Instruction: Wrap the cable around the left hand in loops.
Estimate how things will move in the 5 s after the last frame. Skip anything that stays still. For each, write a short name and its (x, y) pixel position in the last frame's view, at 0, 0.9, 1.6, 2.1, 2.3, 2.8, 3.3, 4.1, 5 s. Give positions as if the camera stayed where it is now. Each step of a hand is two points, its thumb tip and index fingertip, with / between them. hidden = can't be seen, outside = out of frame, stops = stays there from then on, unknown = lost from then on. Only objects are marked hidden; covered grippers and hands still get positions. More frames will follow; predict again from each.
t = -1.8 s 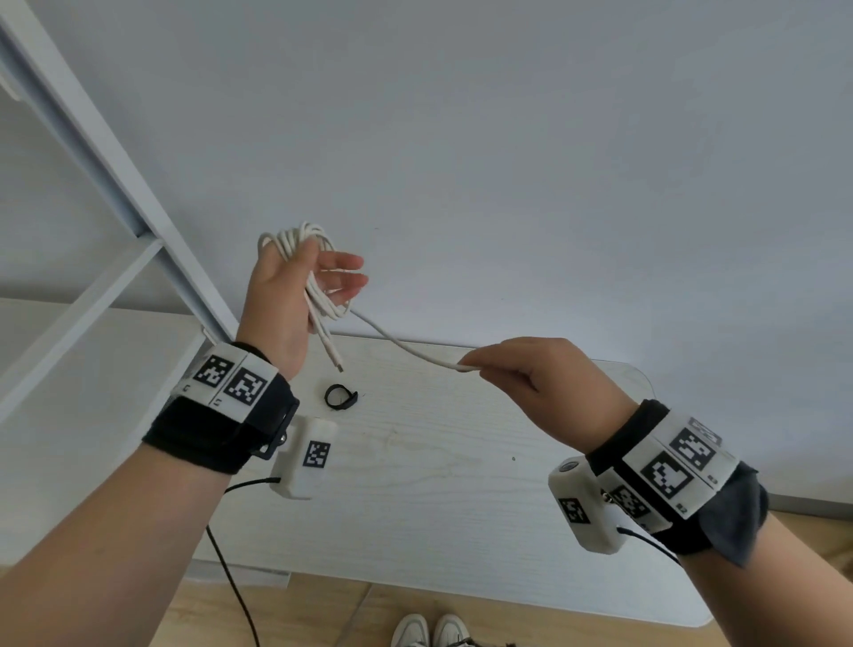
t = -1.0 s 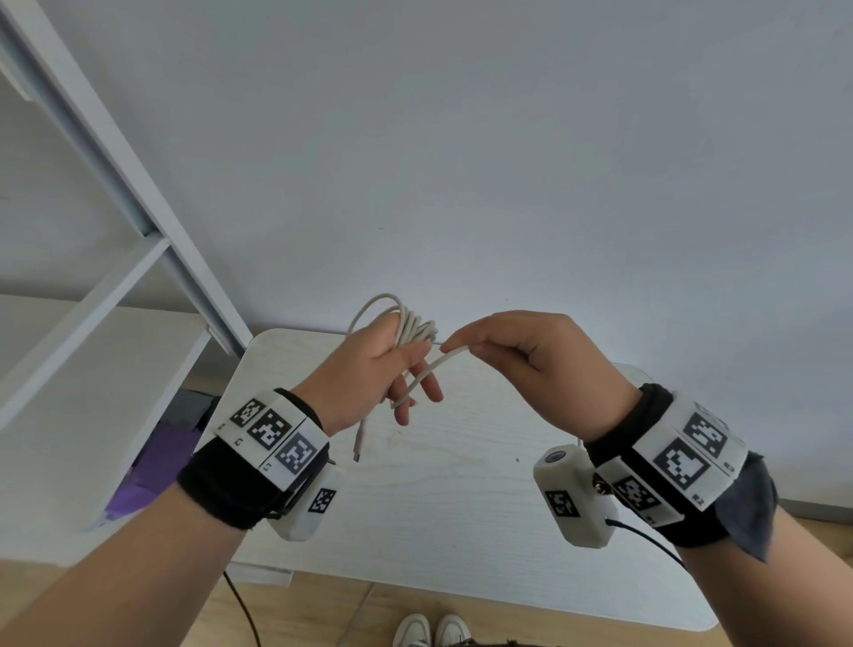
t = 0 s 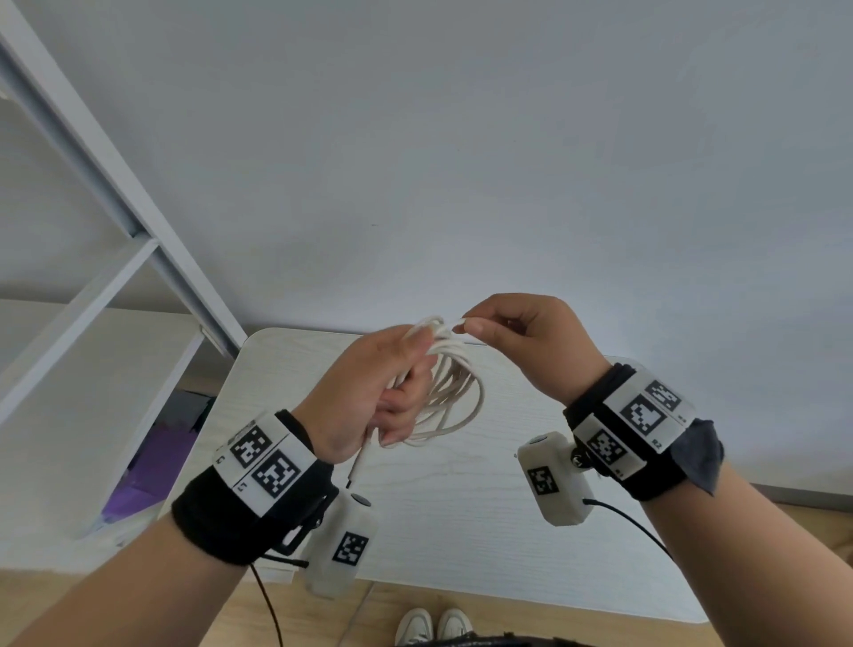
white cable: (437, 384) (333, 298) (366, 316) (415, 351) (425, 366) (445, 402) (428, 402) (438, 372) (404, 385)
left hand: (438, 329)/(409, 382) (254, 239)/(285, 274) (369, 282)/(379, 301) (449, 354)/(429, 372) (458, 354)/(451, 383) (445, 341)/(437, 400) (447, 316)/(434, 400) (446, 263)/(448, 328) (391, 324)/(414, 321)
right hand: (458, 320)/(455, 332) (475, 405)/(456, 411) (426, 437)/(419, 442) (434, 399)/(417, 421) (440, 379)/(413, 393) (444, 363)/(441, 372) (446, 349)/(428, 346) (444, 336)/(445, 358) (414, 320)/(420, 349)

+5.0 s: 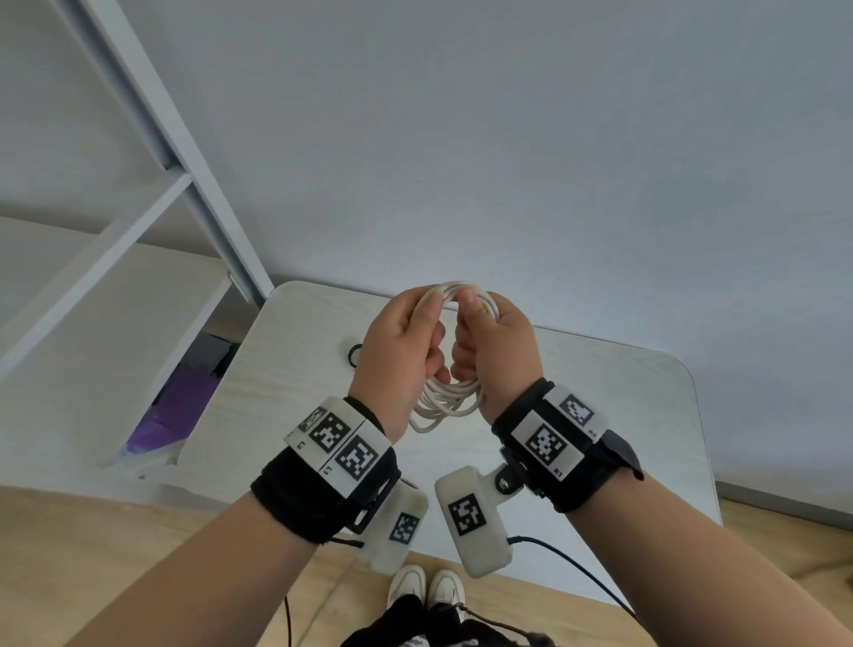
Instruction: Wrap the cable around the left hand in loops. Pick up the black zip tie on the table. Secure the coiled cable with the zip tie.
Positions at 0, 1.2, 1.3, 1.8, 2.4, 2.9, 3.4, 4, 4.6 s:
white cable: (446, 360) (363, 422) (364, 418) (354, 410) (364, 414) (355, 414) (337, 420) (343, 419) (364, 385)
black cable tie strap: (355, 355) (355, 355) (355, 355) (355, 355) (355, 355) (355, 355) (355, 355) (363, 359) (387, 318)
left hand: (439, 292)/(466, 292) (347, 371)/(357, 395) (346, 368)/(359, 389) (341, 363)/(344, 387) (357, 367)/(361, 384) (345, 371)/(352, 386) (327, 385)/(336, 396) (334, 382)/(344, 393) (362, 344)/(368, 358)
right hand: (463, 291)/(468, 323) (374, 376)/(354, 386) (392, 372)/(354, 390) (378, 392)/(371, 391) (375, 410)/(384, 388) (388, 378)/(376, 382) (374, 361)/(372, 343) (368, 372)/(369, 366) (392, 330)/(389, 329)

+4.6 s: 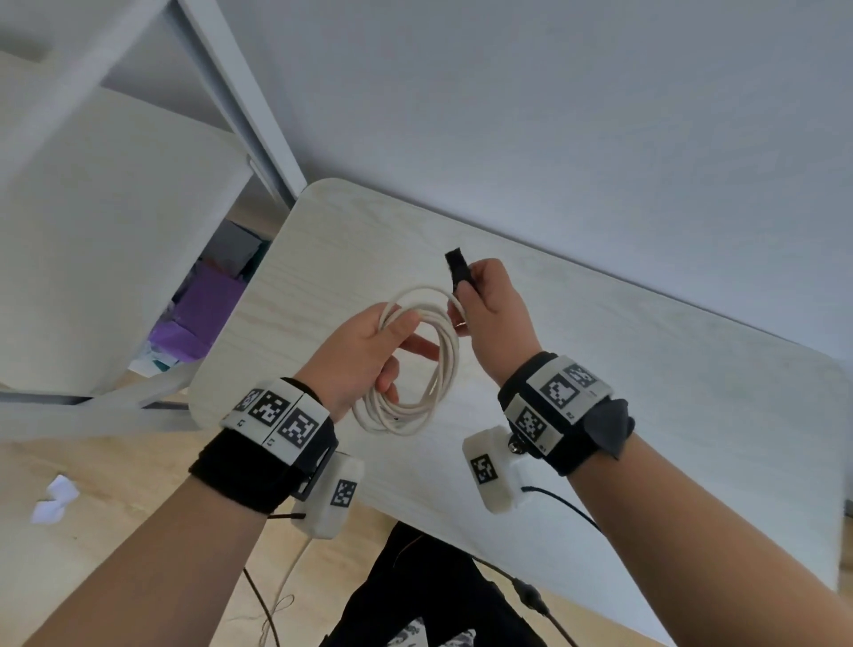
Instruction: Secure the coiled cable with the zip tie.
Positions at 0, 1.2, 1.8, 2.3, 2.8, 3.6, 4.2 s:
white cable: (413, 364) (666, 415) (654, 486) (717, 502) (735, 517) (728, 530) (698, 532)
black cable tie strap: (458, 269) outside outside outside outside outside outside
left hand: (417, 305)/(423, 324) (717, 281)/(693, 289) (783, 302)/(698, 395) outside/(728, 418) outside/(798, 397) outside/(795, 450) (787, 385)/(752, 415)
right hand: (461, 283)/(457, 282) (740, 292)/(767, 301) (686, 344)/(719, 336) (836, 304)/(793, 347) (784, 329)/(751, 362) (768, 366)/(831, 288) (823, 333)/outside

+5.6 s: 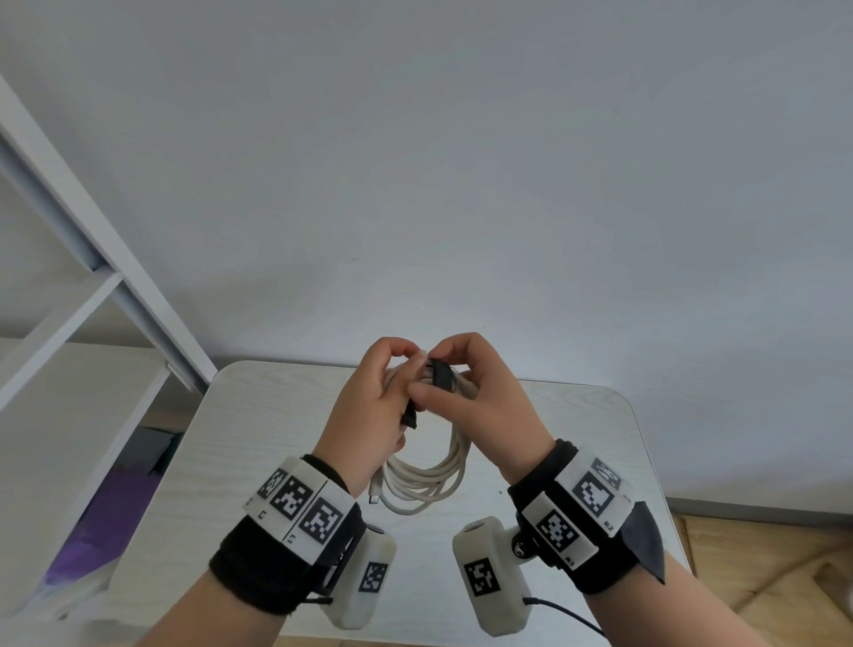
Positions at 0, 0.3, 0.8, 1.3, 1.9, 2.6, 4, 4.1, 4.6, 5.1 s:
white cable: (426, 447) (430, 445) (443, 444) (442, 437) (432, 431) (432, 427) (428, 462) (429, 464) (422, 454) (427, 462)
black cable tie strap: (433, 382) (439, 376) (444, 377) (436, 371) (435, 350) (448, 349) (439, 371) (442, 368) (435, 374) (432, 392)
left hand: (420, 351)/(424, 359) (413, 348)/(422, 353) (443, 457)/(449, 366) (428, 382)/(415, 370) (418, 358)/(418, 356) (423, 362)/(430, 361) (440, 396)/(436, 397) (443, 394)/(436, 399) (431, 371)/(406, 394) (419, 365)/(413, 391)
right hand: (412, 384)/(431, 360) (415, 378)/(432, 359) (431, 374)/(444, 361) (435, 367)/(446, 359) (453, 336)/(436, 358) (449, 333)/(437, 355) (432, 348)/(436, 364) (437, 339)/(440, 354) (436, 356)/(436, 364) (428, 405)/(426, 402)

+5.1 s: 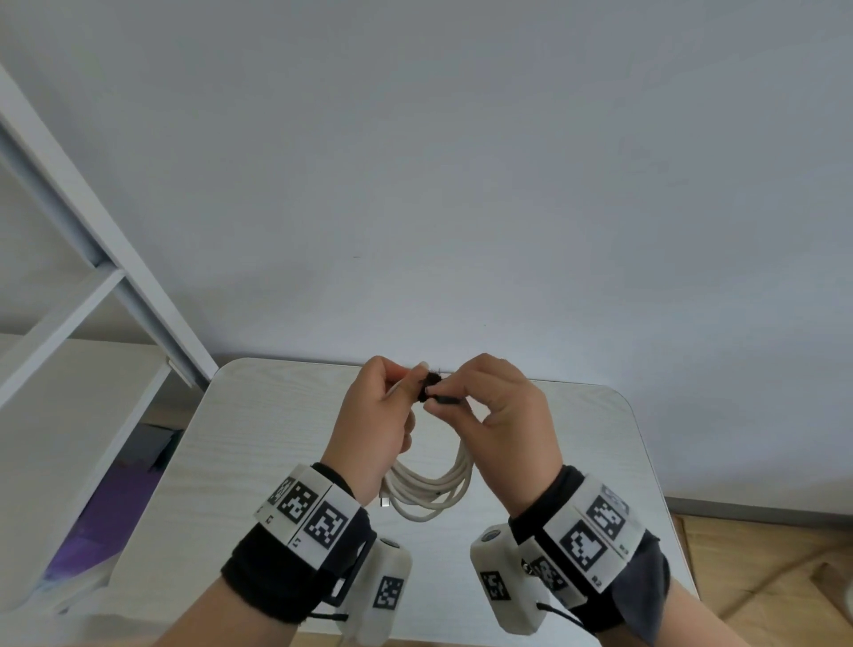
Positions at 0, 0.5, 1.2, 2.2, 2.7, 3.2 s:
white cable: (428, 458) (427, 461) (429, 483) (435, 493) (431, 493) (429, 485)
black cable tie strap: (433, 388) (430, 399) (437, 412) (442, 445) (436, 452) (436, 449)
left hand: (421, 362)/(414, 387) (422, 361)/(416, 384) (437, 378)/(426, 403) (427, 462)/(429, 440) (416, 461)/(412, 459) (417, 469)/(408, 462)
right hand: (430, 401)/(427, 397) (436, 402)/(422, 394) (439, 418)/(432, 401) (442, 447)/(442, 438) (437, 455)/(437, 447) (435, 455)/(438, 446)

